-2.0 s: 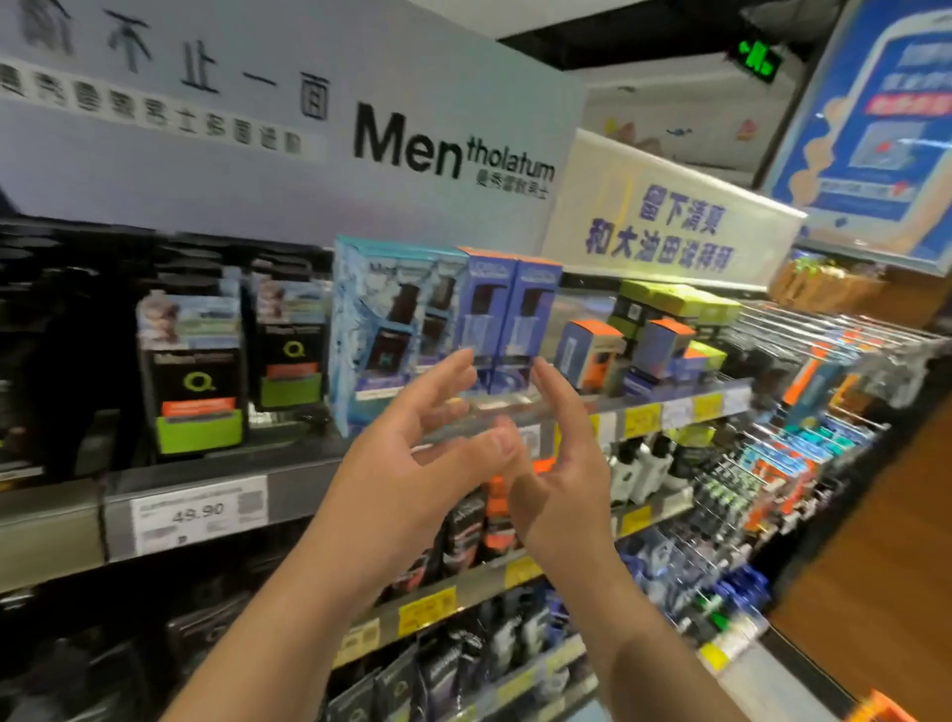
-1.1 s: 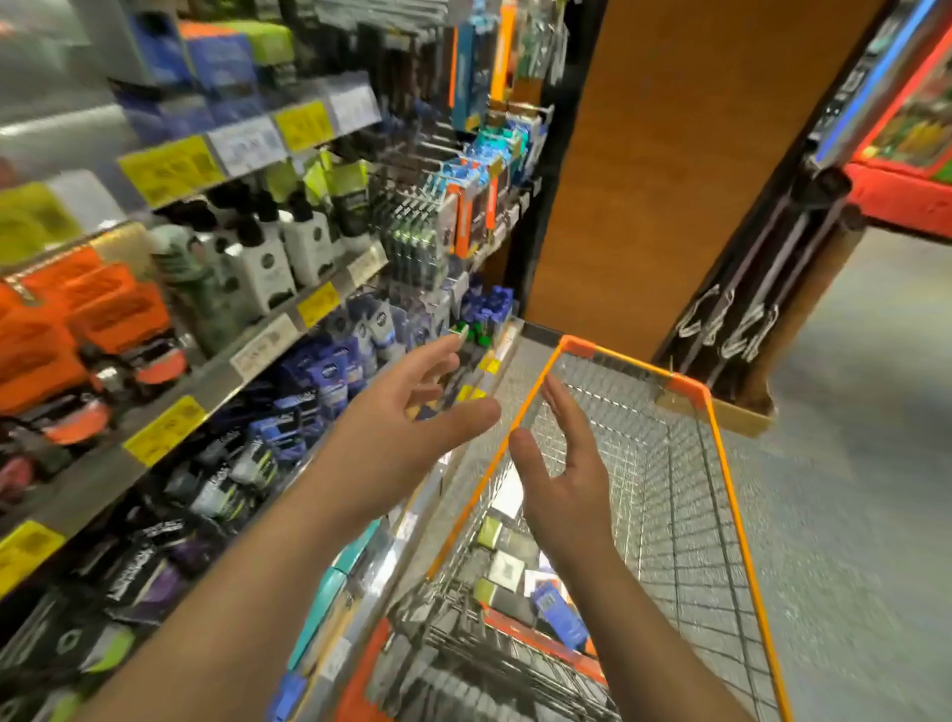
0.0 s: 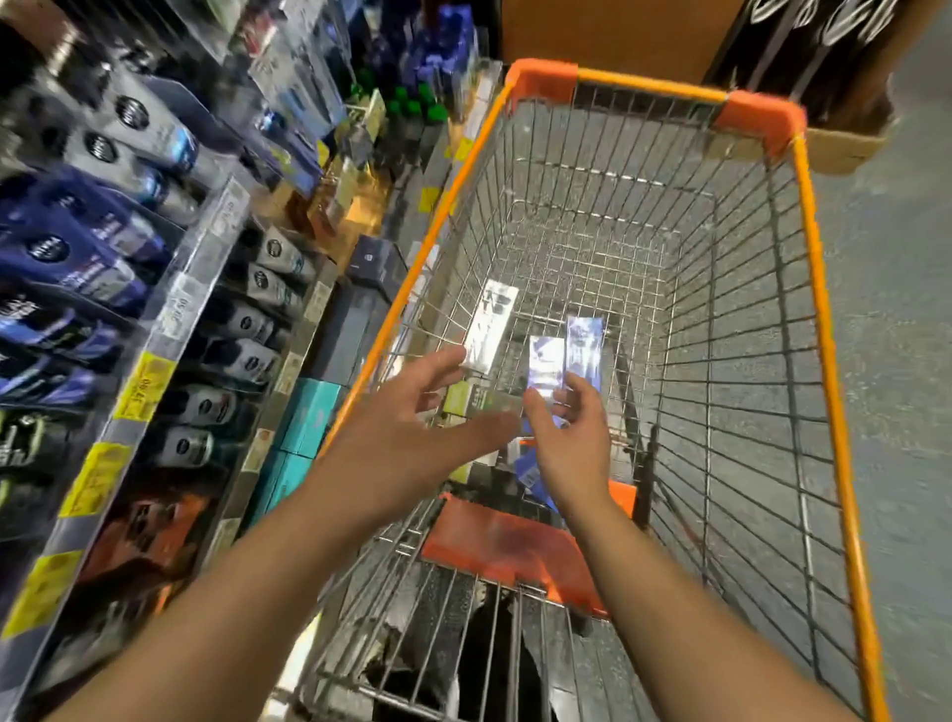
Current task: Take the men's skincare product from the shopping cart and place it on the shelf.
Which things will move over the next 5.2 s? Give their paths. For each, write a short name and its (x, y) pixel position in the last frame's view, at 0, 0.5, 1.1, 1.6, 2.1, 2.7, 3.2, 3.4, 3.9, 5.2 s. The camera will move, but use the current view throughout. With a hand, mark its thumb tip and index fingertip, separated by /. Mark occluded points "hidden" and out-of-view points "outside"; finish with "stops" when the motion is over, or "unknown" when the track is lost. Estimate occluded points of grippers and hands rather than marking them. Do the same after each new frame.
light blue Mentholatum box: (491, 325) (491, 325) (491, 325) (491, 334) (503, 338) (511, 273) (230, 131) outside hidden hidden
left hand: (532, 416)/(475, 334) (501, 398)/(470, 365) (469, 382)/(459, 380) (467, 379)/(452, 383) (476, 388)/(475, 389) (447, 352)/(448, 319) outside unknown
right hand: (530, 390)/(562, 372) (496, 397)/(511, 393) (478, 347)/(506, 341) (475, 352)/(494, 357) (489, 367)/(501, 372) (470, 359)/(493, 371) (92, 358)/(191, 285) outside unknown

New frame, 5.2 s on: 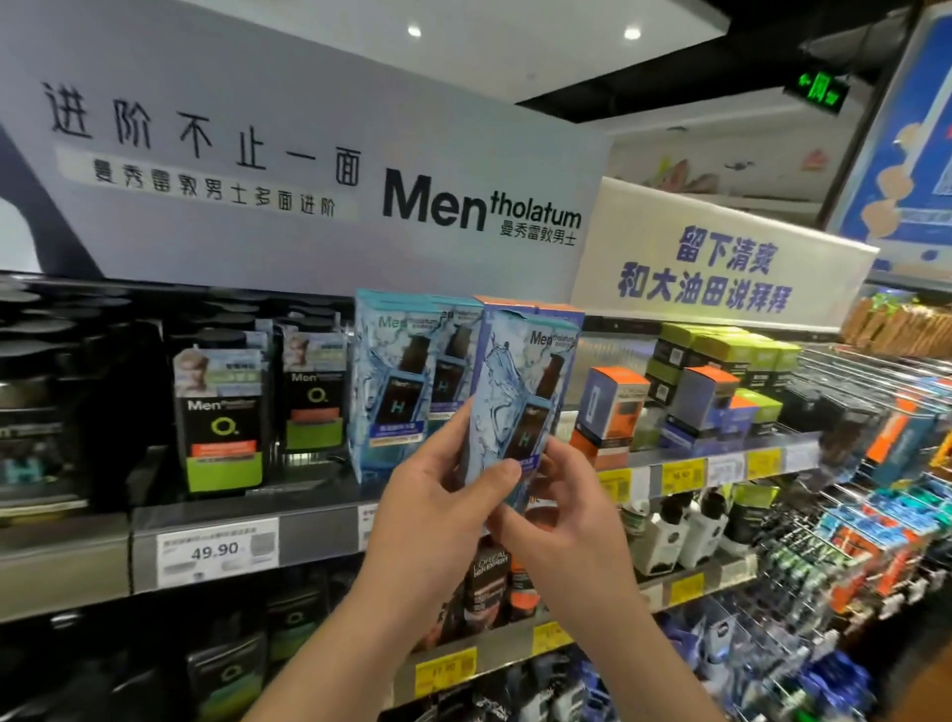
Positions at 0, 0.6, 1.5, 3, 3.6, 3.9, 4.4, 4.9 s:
light blue Mentholatum box: (518, 399) (512, 364) (470, 383) (460, 378) (455, 390) (455, 390) (455, 390) hidden
left hand: (508, 470)/(503, 401) (395, 400)/(394, 365) (389, 385)/(342, 338) (411, 396)/(358, 337) (421, 458)/(360, 367) (491, 549)/(448, 442) outside/(694, 649) outside
right hand: (482, 502)/(507, 437) (456, 423)/(494, 396) (427, 434)/(475, 406) (425, 430)/(470, 400) (493, 468)/(506, 448) (554, 544)/(561, 522) outside outside

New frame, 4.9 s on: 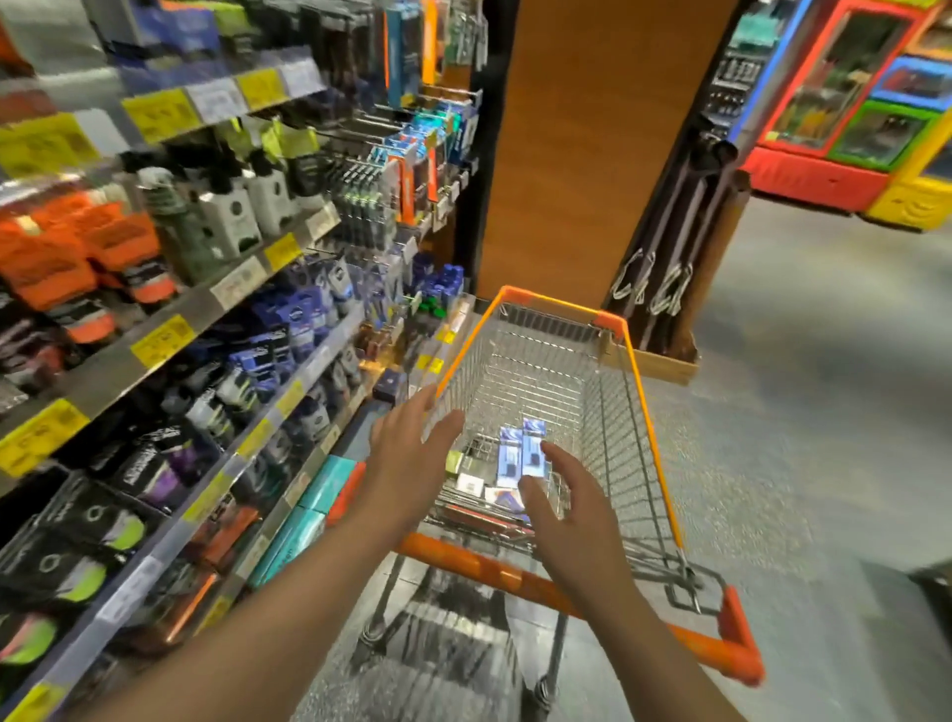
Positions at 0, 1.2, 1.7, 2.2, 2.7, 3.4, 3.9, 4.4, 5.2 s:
wire shopping cart with orange trim: (535, 439) (540, 427) (541, 404) (542, 391) (550, 376) (555, 370) (552, 370) (545, 370) (541, 380)
left hand: (452, 405)/(435, 379) (518, 486)/(494, 455) (525, 455)/(496, 428) (528, 439)/(500, 415) (531, 410)/(509, 388) (546, 381)/(516, 375) (542, 383)/(515, 375) (540, 359)/(521, 360) (543, 357)/(533, 367)
right hand: (520, 472)/(535, 436) (566, 518)/(594, 489) (566, 480)/(591, 455) (568, 462)/(593, 439) (570, 432)/(594, 417) (581, 406)/(596, 404) (588, 402)/(591, 413) (592, 397)/(596, 411) (569, 388)/(571, 394)

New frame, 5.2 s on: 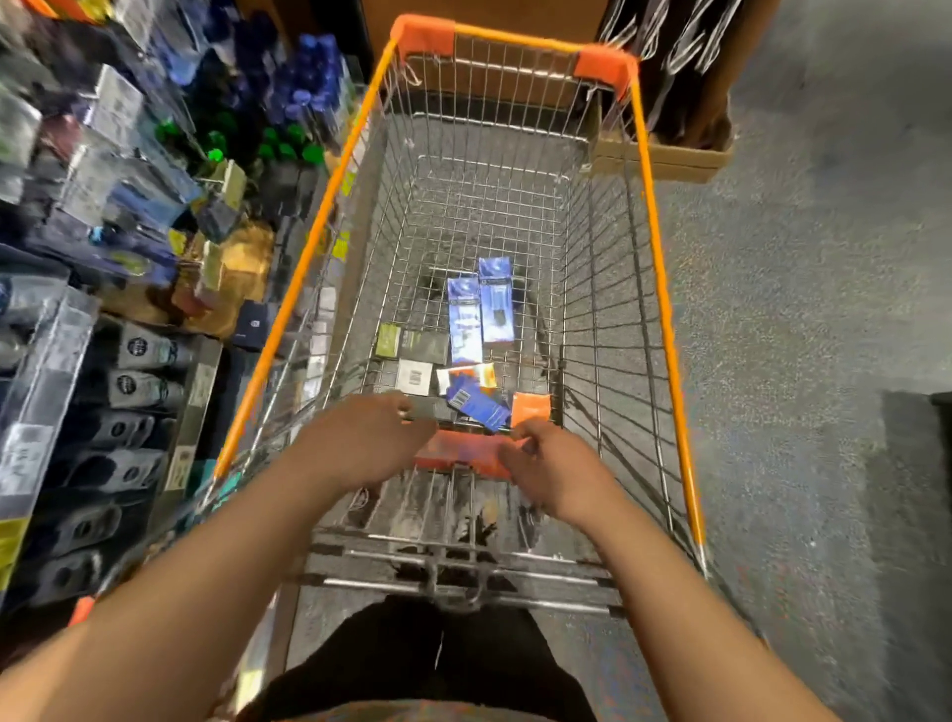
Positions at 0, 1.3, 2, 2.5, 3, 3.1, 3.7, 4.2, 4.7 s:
blue L'Oreal box with orange top: (497, 299) (501, 301) (470, 293) (353, 260) outside outside hidden hidden hidden
left hand: (438, 413)/(428, 413) (436, 347)/(419, 352) (441, 335)/(445, 324) (278, 206)/(239, 117) unknown
right hand: (502, 445)/(508, 452) (468, 319)/(500, 333) (472, 309)/(494, 293) (251, 166)/(327, 112) unknown

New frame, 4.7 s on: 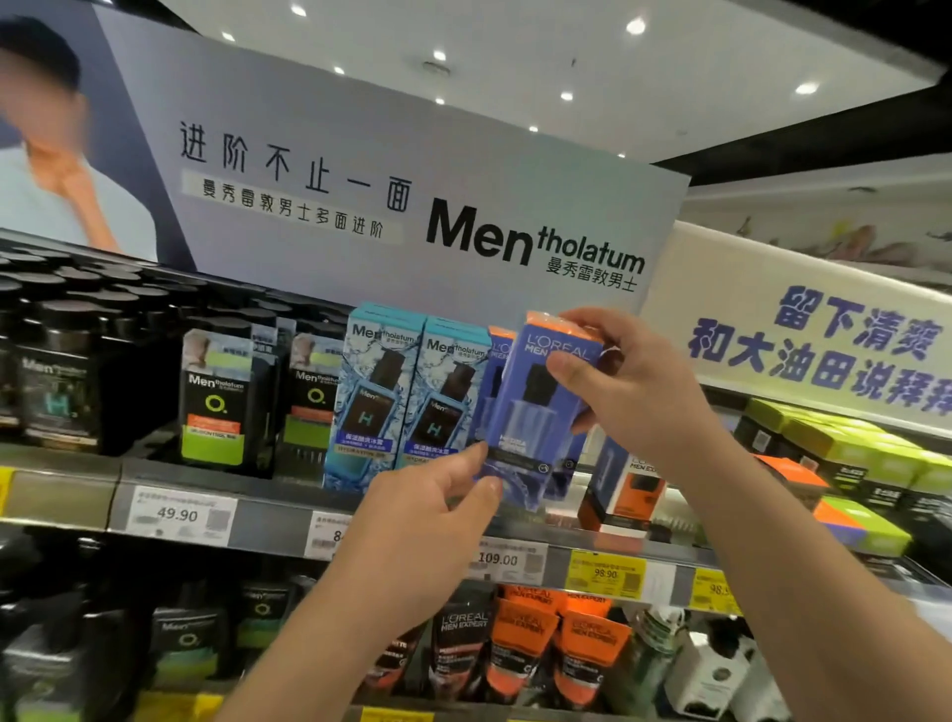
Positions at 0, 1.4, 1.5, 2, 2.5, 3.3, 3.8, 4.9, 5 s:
blue L'Oreal box with orange top: (537, 409) (513, 418) stops
left hand: (496, 467)/(488, 424) (498, 478)/(471, 424) (496, 479)/(473, 424) (514, 496)/(505, 438) (644, 652)/(641, 603) outside outside outside outside
right hand: (552, 354)/(561, 320) (513, 478)/(519, 451) (513, 474)/(522, 447) (543, 475)/(558, 450) (690, 663)/(686, 637) outside unknown

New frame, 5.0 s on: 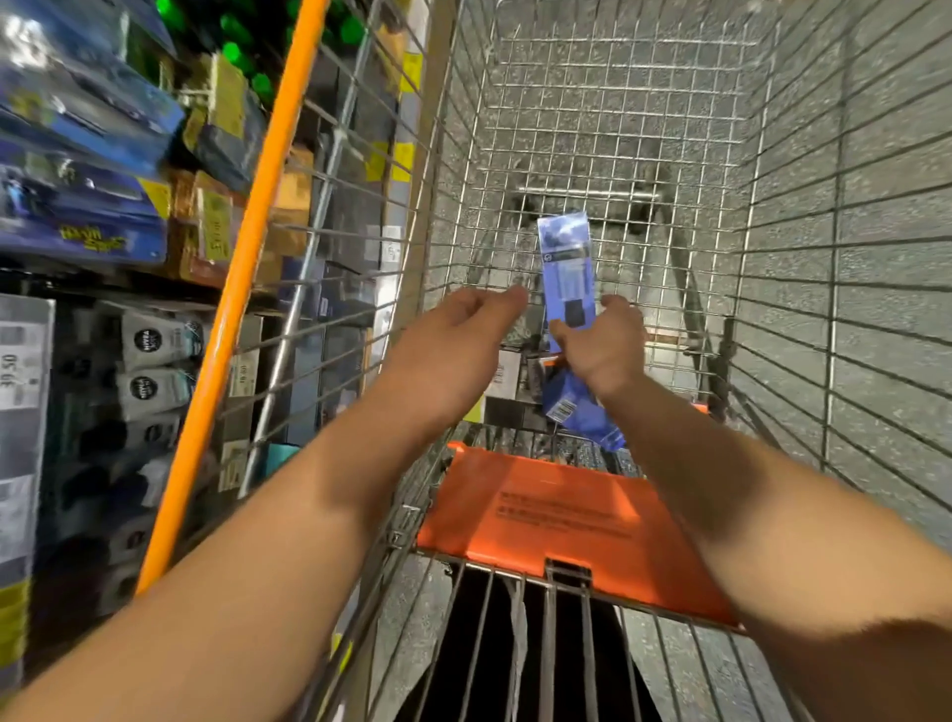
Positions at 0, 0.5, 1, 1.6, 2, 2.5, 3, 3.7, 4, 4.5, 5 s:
blue L'Oreal box with orange top: (568, 280) (569, 279) (573, 275) (581, 258) (604, 261) hidden hidden hidden hidden hidden hidden
left hand: (528, 280)/(524, 311) (512, 271)/(526, 318) (505, 279)/(522, 311) (497, 321)/(528, 349) (339, 321)/(431, 294) unknown
right hand: (551, 324)/(598, 311) (556, 343)/(577, 345) (542, 330)/(583, 326) (580, 292)/(615, 292) (595, 238)/(657, 211) unknown

